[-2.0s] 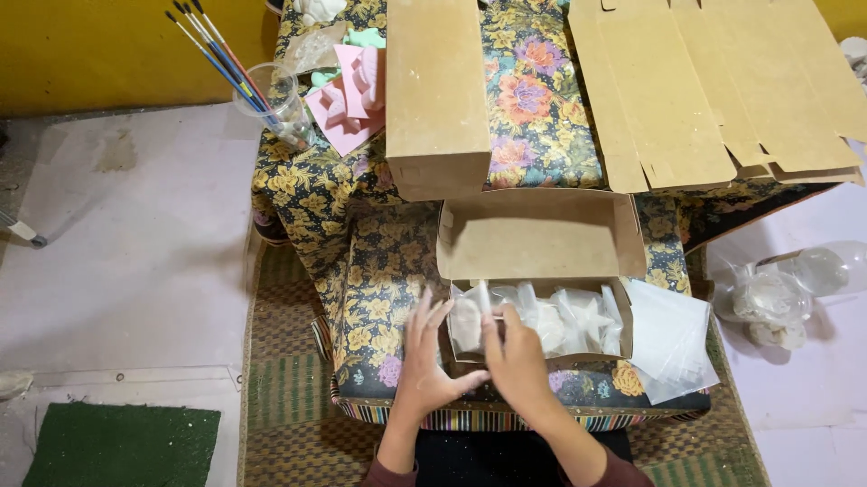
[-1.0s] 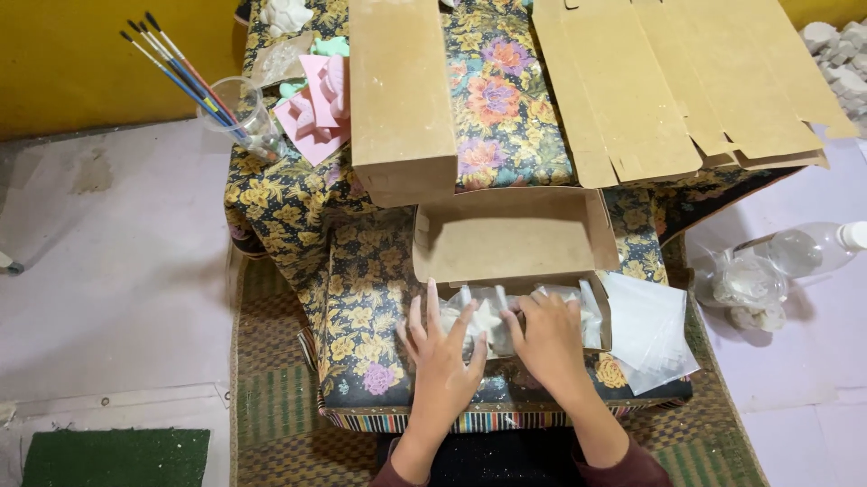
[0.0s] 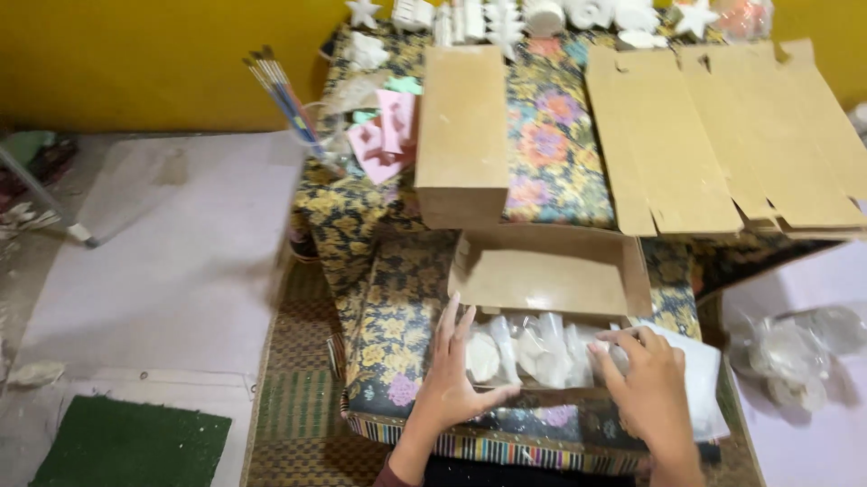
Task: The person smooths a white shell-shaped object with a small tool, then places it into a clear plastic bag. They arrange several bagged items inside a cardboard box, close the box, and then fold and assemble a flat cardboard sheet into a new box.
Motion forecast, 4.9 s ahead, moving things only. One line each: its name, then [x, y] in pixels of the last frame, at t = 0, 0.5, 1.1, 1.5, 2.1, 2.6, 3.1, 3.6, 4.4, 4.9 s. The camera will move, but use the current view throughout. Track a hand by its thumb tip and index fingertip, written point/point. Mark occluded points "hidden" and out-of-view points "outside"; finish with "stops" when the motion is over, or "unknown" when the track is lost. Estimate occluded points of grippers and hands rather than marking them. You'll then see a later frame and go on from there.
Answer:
cardboard box with hinged lid: [549, 314] [513, 323] [466, 283] [466, 283] [559, 308] [532, 324] [387, 282] [423, 263] [509, 277] [577, 305]
red-handled paintbrush: [290, 100] [290, 100] [297, 100] [372, 123] [543, 345] [546, 343] [557, 330] stops
small clear plastic paint pots: hidden hidden hidden hidden hidden hidden hidden hidden [483, 206] [552, 340]
left hand: [517, 389]/[473, 305] [479, 390]/[475, 319] [454, 323]/[460, 318] [446, 330]/[450, 320] [461, 341]/[464, 320] [507, 402]/[458, 306] [464, 370]/[457, 286] [445, 331]/[453, 310] [493, 377]/[451, 308] [480, 361]/[449, 309]
right hand: [596, 350]/[597, 342] [320, 140]/[314, 100] [286, 90]/[297, 99] [365, 105]/[361, 106] [558, 356]/[559, 344] [542, 344]/[539, 321] [295, 120]/[299, 130] [314, 141]/[334, 136] [471, 220]/[482, 230] [555, 353]/[546, 341]

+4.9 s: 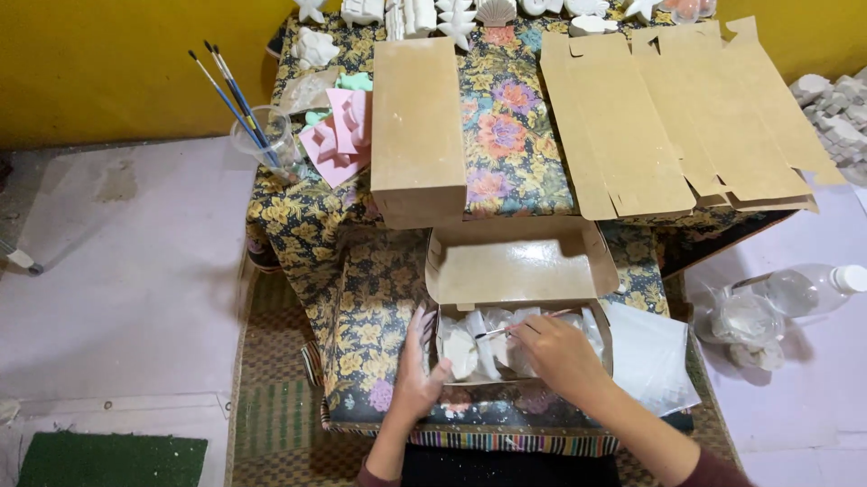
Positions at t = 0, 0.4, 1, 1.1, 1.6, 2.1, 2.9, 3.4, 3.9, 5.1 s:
cardboard box with hinged lid: [522, 304] [526, 311] [531, 339] [531, 342] [525, 346] [527, 347] [470, 114] [412, 115] [417, 106] [415, 106]
foldable die-cut cardboard sheet: [681, 119] [681, 119] [681, 119] [681, 119] [681, 119] [681, 119] [681, 119] [681, 119] [681, 119] [628, 288]
left hand: [448, 359]/[417, 308] [437, 323]/[428, 298] [437, 362]/[424, 315] [418, 369]/[430, 324] [469, 403]/[450, 353] [467, 386]/[431, 352] [445, 306]/[364, 216] [392, 203]/[351, 157] [388, 194]/[325, 157] [560, 332]/[519, 246]
right hand: [524, 341]/[514, 330] [616, 270]/[627, 245] [614, 334]/[606, 298] [603, 343]/[603, 314] [589, 360]/[601, 323] [586, 355]/[601, 329] [546, 210]/[554, 169] [434, 188]/[481, 153] [441, 195]/[480, 125] [601, 398]/[598, 396]

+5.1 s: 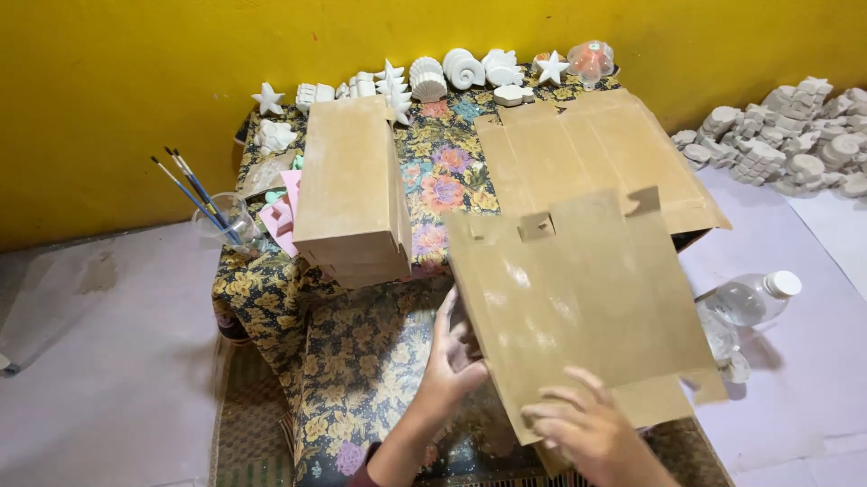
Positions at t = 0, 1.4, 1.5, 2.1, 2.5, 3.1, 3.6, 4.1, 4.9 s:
foldable die-cut cardboard sheet: [580, 318] [483, 365] [486, 365] [487, 359] [480, 349] [468, 341] [469, 340] [471, 348] [471, 353]
left hand: [480, 367]/[453, 291] [520, 322]/[493, 267] [530, 323]/[490, 271] [475, 435]/[459, 367] [407, 457]/[418, 432] [444, 429]/[450, 397] [427, 426]/[401, 397] [427, 423]/[384, 394] [560, 409]/[536, 388]
right hand: [548, 429]/[544, 426] [502, 418]/[495, 409] [508, 406]/[494, 398] outside/[505, 482] [540, 435]/[519, 417] [512, 415]/[495, 391] [532, 406]/[550, 378] [539, 419]/[559, 373] [572, 443]/[607, 435]

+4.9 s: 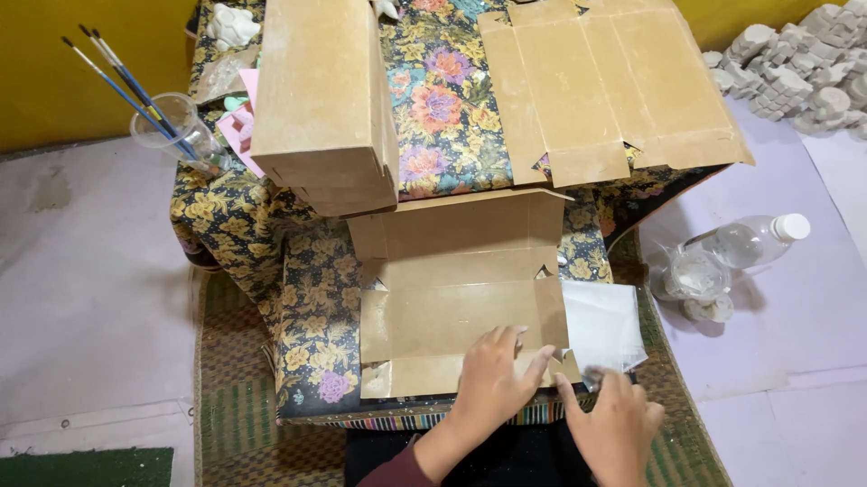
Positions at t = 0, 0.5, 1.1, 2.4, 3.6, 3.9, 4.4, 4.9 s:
left hand: [551, 352]/[527, 329] [544, 321]/[548, 320] [545, 338]/[553, 325] [355, 348]/[367, 340] [391, 340]/[386, 345] [387, 332]/[403, 325] [487, 351]/[481, 319] [513, 368]/[500, 310]
right hand: [558, 381]/[592, 373] [562, 366]/[566, 355] [551, 356]/[552, 342] [353, 416]/[342, 393] [393, 367]/[399, 364] [384, 353]/[389, 350] [561, 313]/[555, 301] [558, 284]/[538, 271]

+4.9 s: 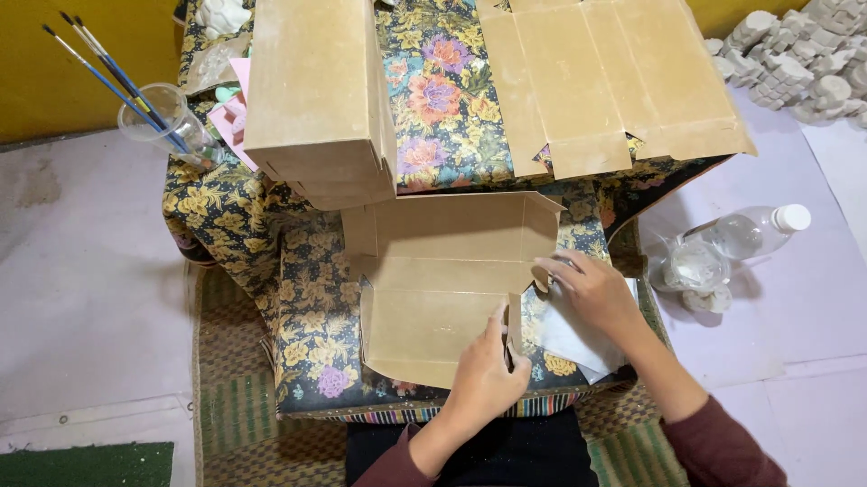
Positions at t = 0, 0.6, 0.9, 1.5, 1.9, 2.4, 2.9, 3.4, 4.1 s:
left hand: [518, 358]/[504, 300] [507, 330]/[515, 325] [517, 332]/[517, 322] [520, 326]/[517, 321] [516, 329]/[518, 321] [515, 329]/[502, 286] [513, 329]/[493, 288] [513, 327]/[503, 311] [529, 316]/[504, 287]
right hand: [561, 273]/[541, 261] [530, 293]/[531, 289] [526, 295]/[526, 293] [529, 296]/[527, 298] [534, 300]/[534, 306] [525, 304]/[529, 301] [537, 310]/[522, 316] [547, 298]/[526, 303] [535, 317]/[507, 309]

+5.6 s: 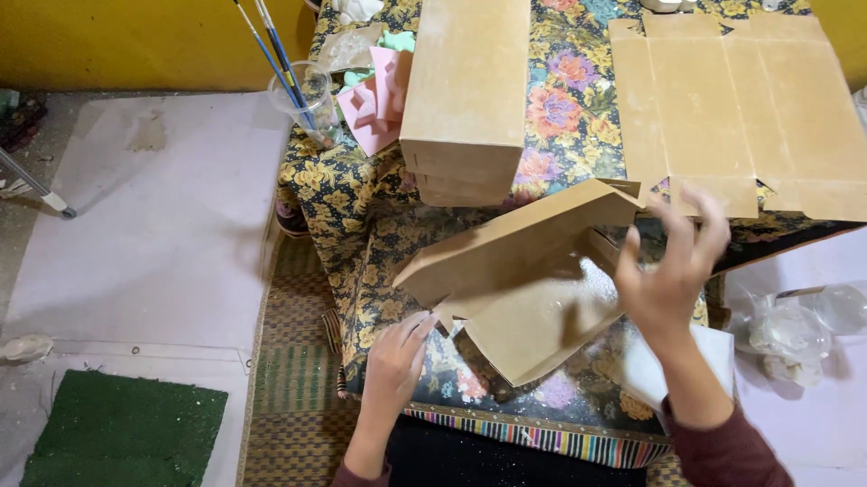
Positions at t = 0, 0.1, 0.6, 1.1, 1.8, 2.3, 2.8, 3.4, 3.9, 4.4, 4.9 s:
foldable die-cut cardboard sheet: [522, 281] [516, 282] [530, 285] [535, 283] [532, 280] [531, 279] [533, 280] [530, 285] [528, 287] [564, 309] [578, 346]
left hand: [422, 342]/[432, 316] [423, 330]/[439, 310] [446, 315]/[451, 308] [453, 315]/[464, 313] [457, 325]/[463, 320] [454, 330]/[462, 322] [455, 333]/[460, 326] [464, 341]/[460, 327] [474, 368]/[464, 372] [445, 361]/[444, 346] [456, 344]/[444, 353]
right hand: [629, 239]/[642, 206] [569, 293]/[579, 271] [491, 335]/[486, 344] [486, 331]/[501, 355] [483, 331]/[488, 351] [473, 348]/[487, 355] [476, 348]/[492, 331] [480, 334]/[478, 328] [457, 313]/[452, 318] [370, 349]/[407, 348] [319, 377]/[339, 367]

